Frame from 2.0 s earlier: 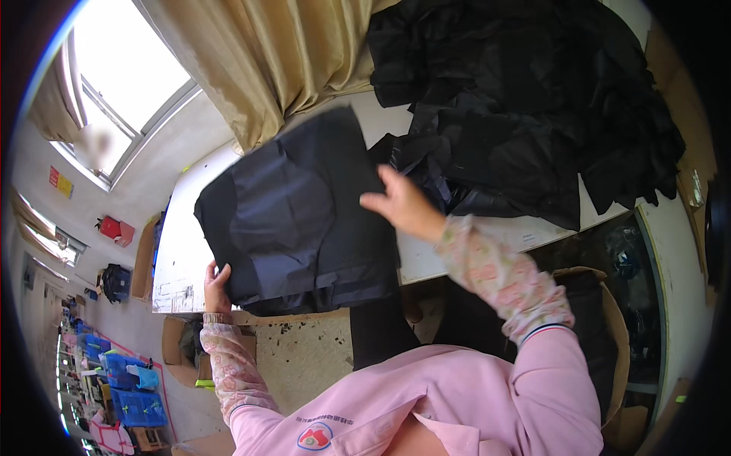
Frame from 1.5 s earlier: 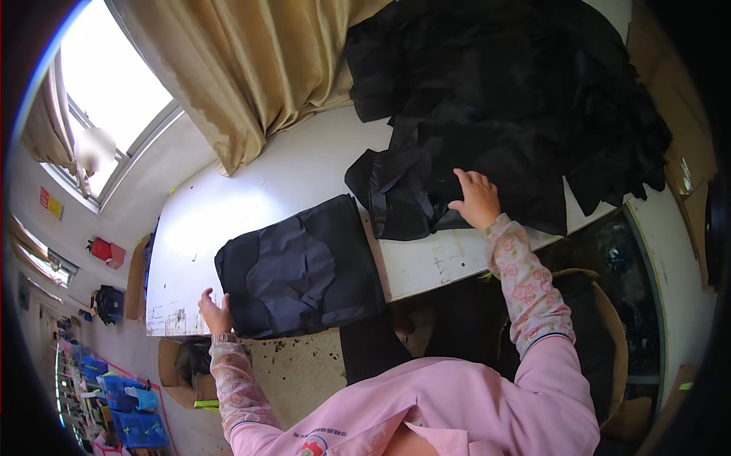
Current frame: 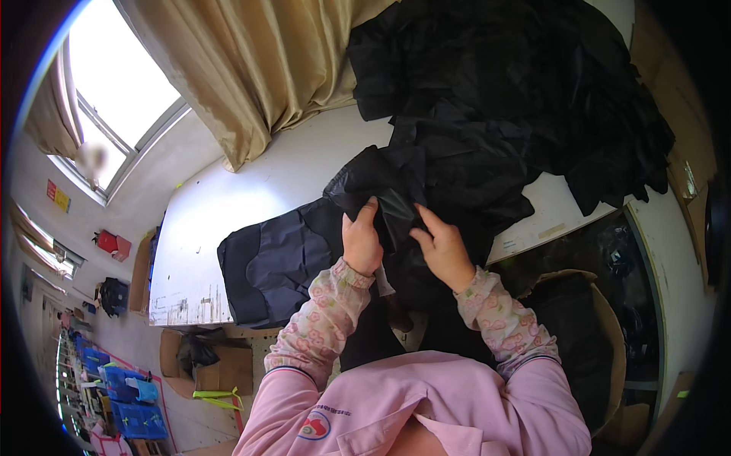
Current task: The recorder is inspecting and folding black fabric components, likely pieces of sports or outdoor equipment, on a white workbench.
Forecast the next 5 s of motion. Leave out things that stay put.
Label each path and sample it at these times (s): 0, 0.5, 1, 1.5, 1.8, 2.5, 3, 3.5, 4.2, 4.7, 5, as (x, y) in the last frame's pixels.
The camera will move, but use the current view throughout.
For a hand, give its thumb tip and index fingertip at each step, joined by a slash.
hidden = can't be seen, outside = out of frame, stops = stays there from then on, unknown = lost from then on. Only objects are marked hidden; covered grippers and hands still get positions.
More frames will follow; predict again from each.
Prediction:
black fabric cover with grey panel: (417, 217) (461, 256) (420, 256) (440, 253) (428, 243) (451, 212) (492, 169) (441, 224) (431, 161) (434, 150) (424, 139)
left hand: (373, 200)/(375, 184) (417, 308)/(439, 282) (380, 241)/(413, 229) (385, 240)/(420, 230) (404, 199)/(414, 195) (353, 196)/(374, 202) (447, 262)/(462, 253) (396, 220)/(425, 202) (404, 226)/(414, 231) (438, 225)/(407, 168) (417, 285)/(432, 284)
right hand: (414, 233)/(418, 204) (473, 164)/(474, 156) (471, 237)/(461, 204) (484, 203)/(487, 166) (452, 224)/(461, 203) (501, 153)/(502, 151) (558, 49)/(530, 46) (484, 197)/(493, 197) (449, 6)/(434, 9) (422, 12)/(424, 18) outside

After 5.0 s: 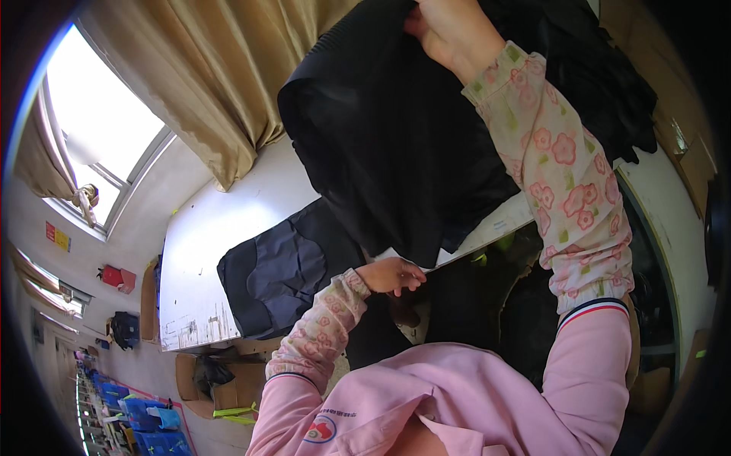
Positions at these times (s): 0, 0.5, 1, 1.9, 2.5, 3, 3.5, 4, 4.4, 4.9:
black fabric cover with grey panel: (383, 131) (263, 196) (278, 265) (273, 271) stops
black fabric cover with grey panel: (340, 188) (340, 188) (340, 188) (355, 151) (434, 253) (408, 241) (403, 281) (406, 272) (411, 271) (414, 241)
left hand: (413, 277)/(428, 274) (371, 224)/(390, 219) (233, 285)/(226, 283) (320, 197)/(319, 183) (433, 314)/(459, 293) (347, 243)/(341, 189) (425, 271)/(421, 223) (384, 234)/(402, 218) (364, 226)/(387, 212) (391, 291)/(405, 257)
right hand: outside (189, 3)/(191, 16) (345, 234)/(351, 211) (430, 144)/(413, 142) (469, 233)/(452, 238) (442, 242)/(440, 244) (435, 284)/(434, 286) (423, 263)/(420, 263) (479, 197)/(472, 191) (458, 178)/(449, 154)

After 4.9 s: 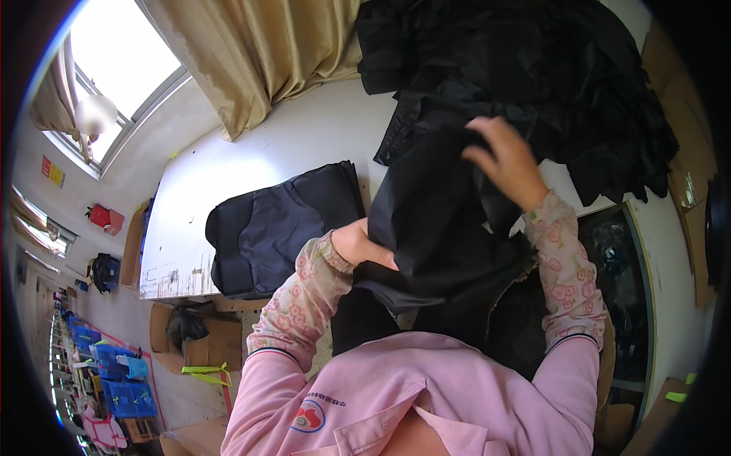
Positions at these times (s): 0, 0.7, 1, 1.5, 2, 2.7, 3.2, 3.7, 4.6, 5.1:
black fabric cover with grey panel: (440, 222) (422, 194) (404, 189) (442, 134) (373, 158) (514, 142) (411, 138) (396, 116) (274, 220) (280, 231)
left hand: (399, 270)/(418, 238) (335, 133)/(354, 133) (312, 129)/(336, 128) (436, 295)/(407, 246) (360, 195)/(388, 184) (370, 176)/(389, 179) (448, 301)/(457, 277) (415, 258)/(412, 256) (207, 242)/(197, 232) (356, 261)/(342, 222)
right hand: (484, 170)/(481, 144) (471, 180)/(472, 157) (453, 181)/(459, 165) (465, 49)/(466, 71) (438, 130)/(449, 137) (566, 30)/(540, 14) outside outside (342, 214)/(346, 193) (349, 222)/(356, 211)

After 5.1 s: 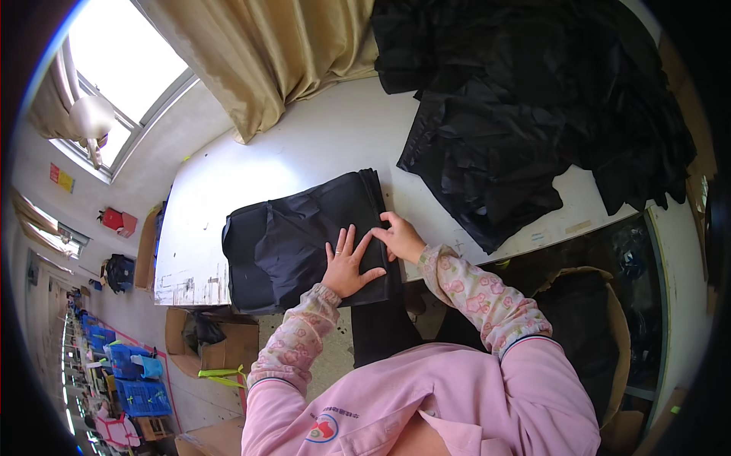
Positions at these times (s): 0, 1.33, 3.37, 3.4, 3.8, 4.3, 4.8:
black fabric cover with grey panel: (497, 182) (506, 180) (484, 198) (484, 198) (478, 249) (482, 223) (501, 198)
left hand: (384, 273)/(370, 232) (403, 255)/(393, 217) (463, 167)/(459, 145) (461, 167)/(459, 155) (461, 278)/(484, 244) (455, 187)/(464, 174) (380, 190)/(381, 181)
right hand: (377, 231)/(384, 219) (535, 157)/(538, 155) (501, 192)/(497, 186) (510, 186)/(506, 181) (497, 162)/(495, 157) (498, 208)/(503, 186) (536, 127)/(538, 127)

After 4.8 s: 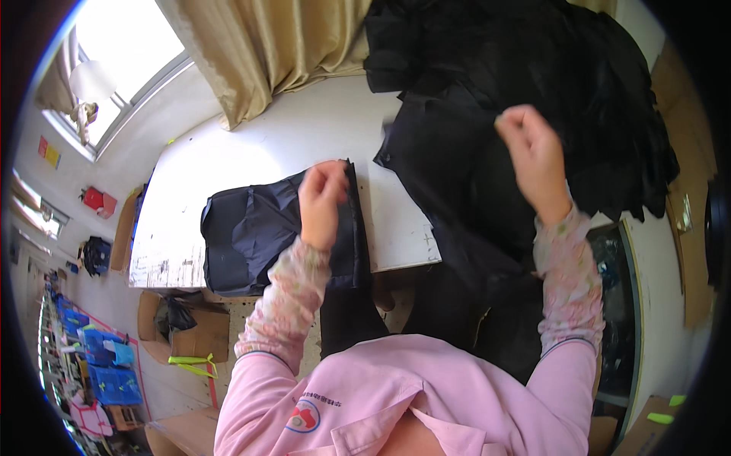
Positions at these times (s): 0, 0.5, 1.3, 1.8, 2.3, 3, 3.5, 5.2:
black fabric cover with grey panel: (463, 188) (443, 145) (434, 167) (443, 213) (442, 221) (464, 169) (478, 172) (298, 118)
left hand: (351, 178)/(353, 170) (443, 256)/(409, 220) (363, 199)/(389, 178) (399, 234)/(415, 247) (333, 176)/(355, 172) (454, 104)/(431, 89) (444, 112)/(426, 96) (241, 214)/(254, 202)
right hand: (501, 125)/(503, 126) (492, 95)/(490, 100) (491, 168)/(488, 156) (513, 138)/(509, 139) (576, 157)/(571, 158) (576, 160)/(578, 155) (571, 139)/(571, 140) outside

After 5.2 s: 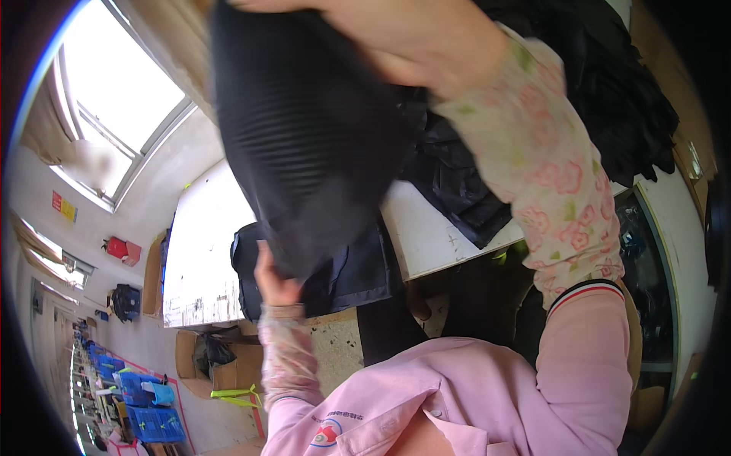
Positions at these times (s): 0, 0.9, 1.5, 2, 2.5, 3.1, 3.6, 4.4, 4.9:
black fabric cover with grey panel: (308, 142) (303, 255) stops
black fabric cover with grey panel: (457, 182) (478, 169) (441, 186) (459, 191) (493, 227) (425, 221) (439, 193) (428, 161) (442, 211)
left hand: (267, 243)/(278, 231) (322, 243)/(321, 236) (432, 193)/(421, 157) (478, 224)/(426, 152) (472, 243)/(479, 227) (423, 194)/(433, 179) (346, 162)/(359, 161) (407, 216)/(420, 198) (357, 216)/(393, 210)
right hand: outside (474, 192)/(475, 183) (464, 174)/(454, 144) (483, 150)/(466, 124) unknown

